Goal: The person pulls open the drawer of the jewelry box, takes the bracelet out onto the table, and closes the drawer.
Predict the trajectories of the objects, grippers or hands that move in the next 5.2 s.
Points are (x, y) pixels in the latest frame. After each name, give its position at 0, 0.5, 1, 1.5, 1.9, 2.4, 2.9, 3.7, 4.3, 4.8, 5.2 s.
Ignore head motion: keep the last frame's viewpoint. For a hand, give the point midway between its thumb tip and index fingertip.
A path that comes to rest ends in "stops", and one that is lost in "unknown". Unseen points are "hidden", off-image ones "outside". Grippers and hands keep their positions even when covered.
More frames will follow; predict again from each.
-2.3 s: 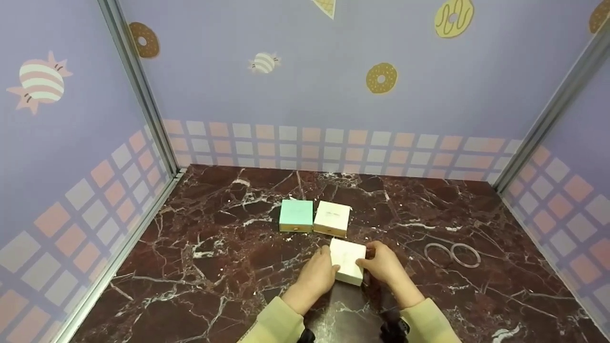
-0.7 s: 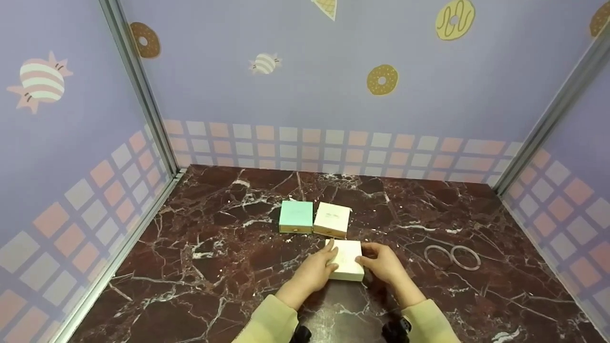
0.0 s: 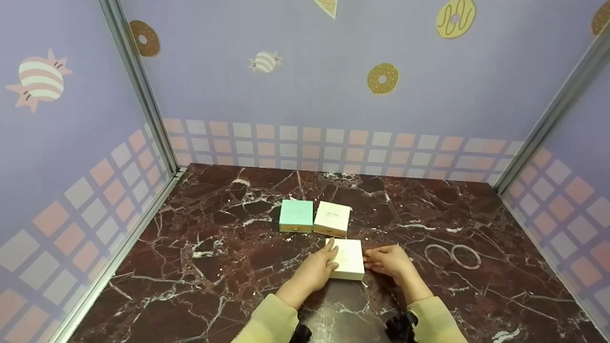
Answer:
right hand: (362, 250) (359, 254) (360, 255) (361, 256) (365, 256) (370, 257) (377, 257) (385, 259) (388, 259) stops

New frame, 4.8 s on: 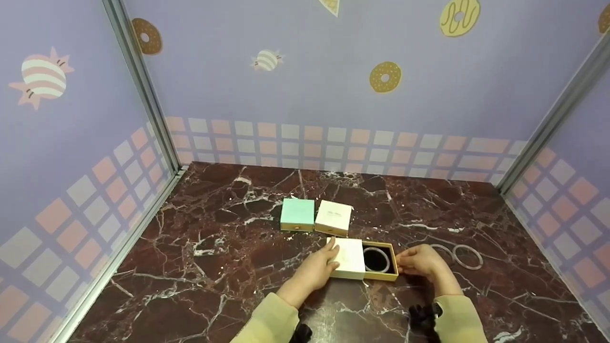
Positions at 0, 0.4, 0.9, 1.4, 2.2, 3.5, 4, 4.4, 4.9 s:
pale translucent bangle bracelet: (376, 259) (376, 259) (376, 259) (376, 259) (374, 259) (374, 258) (375, 258) (379, 256) (395, 243)
right hand: (391, 259) (392, 258) (395, 238) (378, 256) (373, 264) (374, 265) (377, 266) (380, 263) (395, 252)

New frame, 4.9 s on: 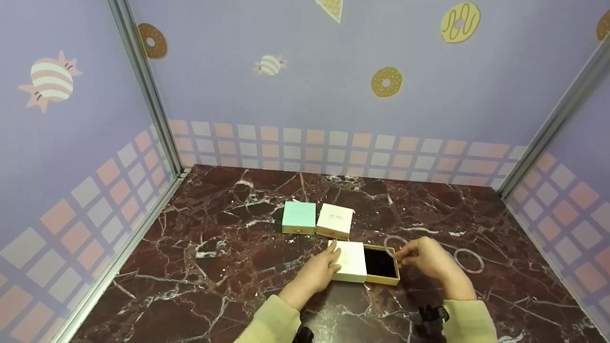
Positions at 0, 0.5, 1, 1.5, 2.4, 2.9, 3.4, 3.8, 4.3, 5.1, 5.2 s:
pale translucent bangle bracelet: (396, 247) (424, 241) (464, 246) (487, 252) (493, 258) stops
right hand: (396, 256) (423, 251) (461, 253) (482, 257) (486, 260) (487, 263) (489, 263) (491, 260) (481, 246) (430, 238) (425, 238)

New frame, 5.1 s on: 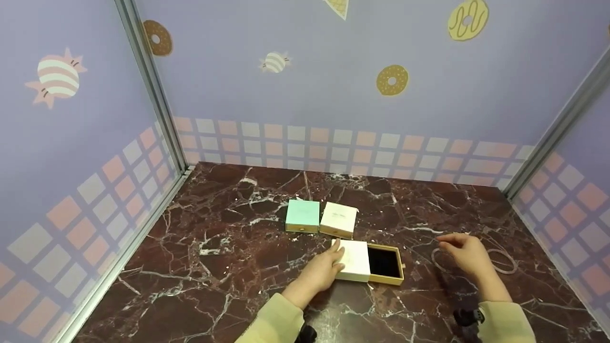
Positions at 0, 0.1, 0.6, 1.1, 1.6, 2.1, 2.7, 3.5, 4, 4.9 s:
right hand: (435, 238) (430, 238) (413, 246) (399, 255) (393, 257) (387, 256) (382, 255) (374, 254) (368, 253) (367, 250)

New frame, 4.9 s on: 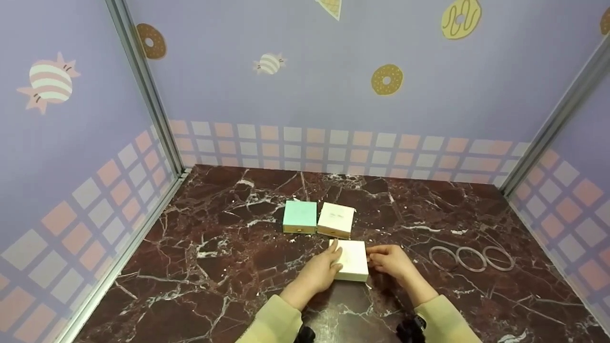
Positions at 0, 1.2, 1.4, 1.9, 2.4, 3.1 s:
white jewelry box with drawer: (352, 260) (356, 264) (359, 264) (368, 263) (378, 248) (378, 233)
left hand: (338, 252) (337, 255) (334, 254) (349, 253) (358, 238) (359, 223)
right hand: (364, 249) (371, 256) (371, 260) (380, 260) (390, 244) (390, 229)

